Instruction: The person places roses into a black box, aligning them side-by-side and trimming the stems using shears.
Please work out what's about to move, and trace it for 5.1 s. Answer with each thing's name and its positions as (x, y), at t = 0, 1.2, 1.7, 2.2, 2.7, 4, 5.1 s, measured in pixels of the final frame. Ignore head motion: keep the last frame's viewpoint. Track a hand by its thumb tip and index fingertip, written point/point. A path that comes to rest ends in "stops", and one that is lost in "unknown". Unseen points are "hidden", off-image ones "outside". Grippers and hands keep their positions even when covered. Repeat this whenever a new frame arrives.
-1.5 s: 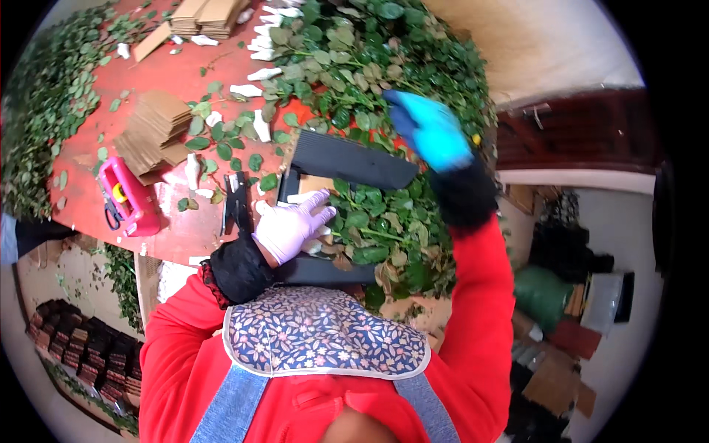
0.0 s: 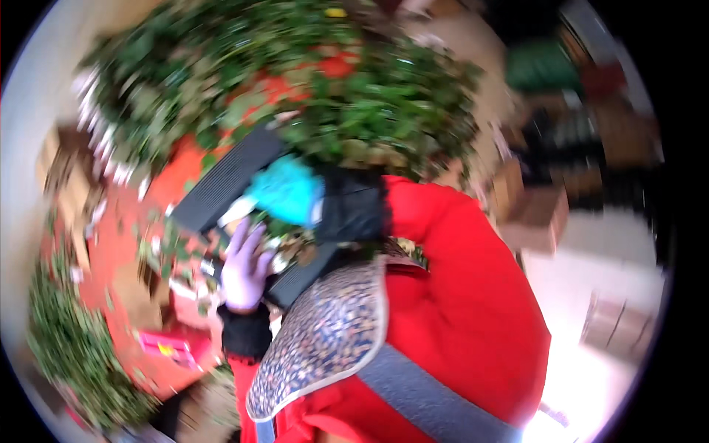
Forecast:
bunch of pale pink roses: (332, 183) (325, 185) (324, 193) (323, 191) (289, 202) (302, 197) (293, 196)
left hand: (265, 254)/(260, 228) (225, 249)/(219, 252) (231, 254)/(234, 254) (255, 264)/(249, 263) (256, 279)/(239, 265) (273, 365)/(244, 353) (282, 281)/(288, 264)
right hand: (258, 199)/(259, 194) (272, 199)/(255, 195) (273, 205)/(261, 203) (284, 207)/(271, 206) (272, 218)/(252, 212) (301, 235)/(309, 225) (292, 235)/(296, 224)

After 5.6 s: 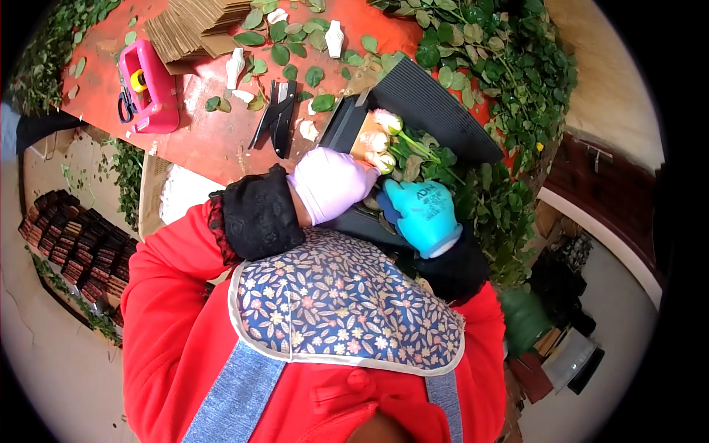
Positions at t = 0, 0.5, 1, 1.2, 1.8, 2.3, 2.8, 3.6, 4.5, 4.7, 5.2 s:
bunch of pale pink roses: (434, 179) (435, 178) (434, 189) (430, 190) (431, 191) (431, 189) (428, 194) (440, 190) (435, 182) stops
left hand: (362, 184)/(375, 168) (359, 185)/(371, 174) (351, 183)/(365, 172) (349, 184)/(364, 174) (342, 188)/(368, 172) (346, 187)/(371, 169) (353, 170)/(381, 142) (351, 142)/(391, 122) (312, 131)/(328, 116) (328, 141)/(366, 137) (334, 143)/(371, 131)
right hand: (386, 203)/(394, 197) (386, 179)/(392, 176) (388, 171)/(391, 159) (391, 161)/(397, 155) (384, 159)/(383, 151) (396, 138)/(402, 133) (393, 143)/(391, 124) (403, 151)/(405, 124) (402, 155)/(404, 138) (402, 155)/(403, 137) (406, 159)/(408, 136)

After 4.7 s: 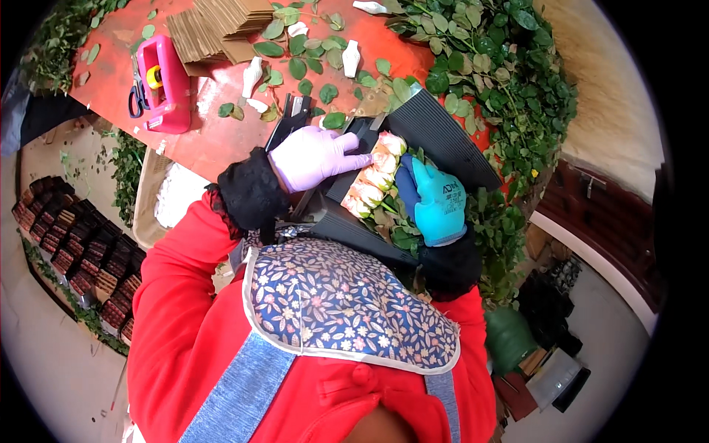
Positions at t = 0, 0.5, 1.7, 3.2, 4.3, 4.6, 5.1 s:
left hand: (336, 157)/(373, 157) (342, 160)/(377, 152) (357, 145)/(364, 135) (361, 134)/(360, 138) (340, 137)/(348, 125) (295, 104)/(317, 90) (344, 161)/(376, 145)

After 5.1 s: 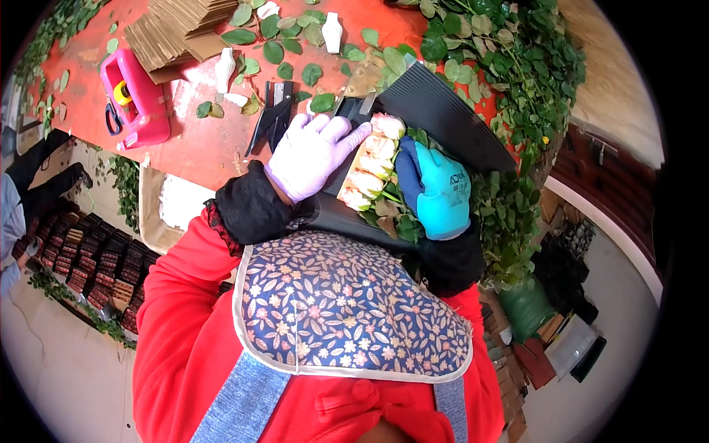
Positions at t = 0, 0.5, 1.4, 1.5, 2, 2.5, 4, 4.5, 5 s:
left hand: (337, 146)/(370, 125) (264, 125)/(268, 88) (326, 161)/(370, 158) (336, 145)/(378, 145) (357, 140)/(382, 140) (365, 143)/(379, 140) (361, 178)/(384, 161) (353, 177)/(379, 159) (353, 180)/(378, 158)
right hand: (401, 159)/(405, 143) (403, 159)/(407, 143) (401, 154)/(404, 143) (395, 150)/(399, 140) (387, 154)/(388, 145) (384, 172)/(385, 169) (379, 210)/(378, 197) (388, 206)/(385, 188) (411, 151)/(412, 131)

